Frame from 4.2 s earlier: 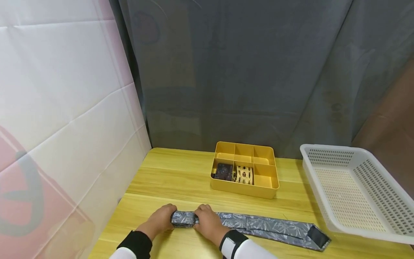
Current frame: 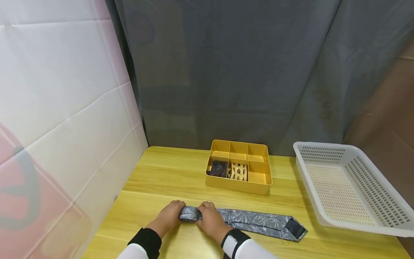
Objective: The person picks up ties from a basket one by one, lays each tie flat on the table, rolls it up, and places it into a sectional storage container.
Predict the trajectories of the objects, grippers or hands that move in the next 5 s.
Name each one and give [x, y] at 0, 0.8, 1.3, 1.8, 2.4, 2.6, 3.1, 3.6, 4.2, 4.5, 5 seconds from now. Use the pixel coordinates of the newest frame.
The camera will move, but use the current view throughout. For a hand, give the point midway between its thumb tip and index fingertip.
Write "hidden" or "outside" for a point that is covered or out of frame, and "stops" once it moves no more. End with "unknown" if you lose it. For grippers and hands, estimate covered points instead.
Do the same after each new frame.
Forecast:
grey leaf-patterned tie: [242, 219] [238, 218] [235, 217] [234, 217] [242, 218] [242, 218] [243, 217] [238, 217] stops
left hand: [187, 216] [182, 216] [180, 214] [184, 211] [199, 213] [200, 213] [202, 213] [195, 216] [192, 217] stops
right hand: [202, 216] [200, 213] [198, 214] [192, 218] [199, 215] [200, 213] [203, 213] [206, 219] stops

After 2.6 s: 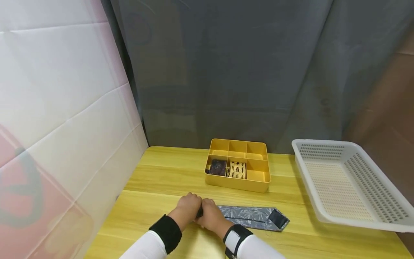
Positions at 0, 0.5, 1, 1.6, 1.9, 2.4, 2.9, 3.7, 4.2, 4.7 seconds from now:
grey leaf-patterned tie: [241, 216] [242, 215] [237, 215] [234, 215] [234, 214] [234, 215] [232, 215] [239, 216] stops
left hand: [199, 211] [201, 211] [195, 214] [192, 215] [192, 215] [191, 214] [191, 211] [205, 211] [211, 212] [204, 213]
right hand: [200, 211] [202, 211] [205, 217] [206, 215] [207, 214] [206, 215] [203, 215] [206, 213] [209, 211] [213, 215]

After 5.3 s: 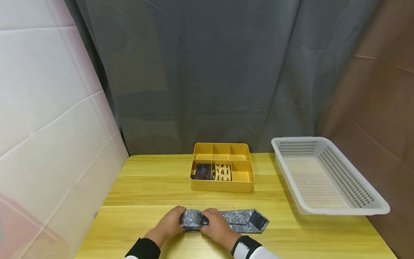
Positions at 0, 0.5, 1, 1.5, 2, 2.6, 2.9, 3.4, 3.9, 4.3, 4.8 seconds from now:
grey leaf-patterned tie: [227, 218] [226, 217] [225, 217] [226, 219] [230, 219] [204, 219] [201, 220] [199, 217] [199, 217] stops

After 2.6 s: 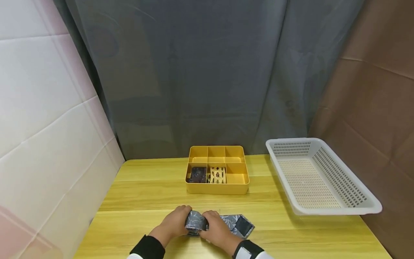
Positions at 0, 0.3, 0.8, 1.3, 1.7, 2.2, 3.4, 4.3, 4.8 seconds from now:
left hand: [194, 223] [192, 226] [191, 225] [192, 223] [191, 221] [189, 219] [201, 220] [204, 219] [199, 221]
right hand: [204, 226] [206, 229] [204, 226] [205, 224] [205, 221] [203, 221] [203, 221] [211, 224] [213, 225]

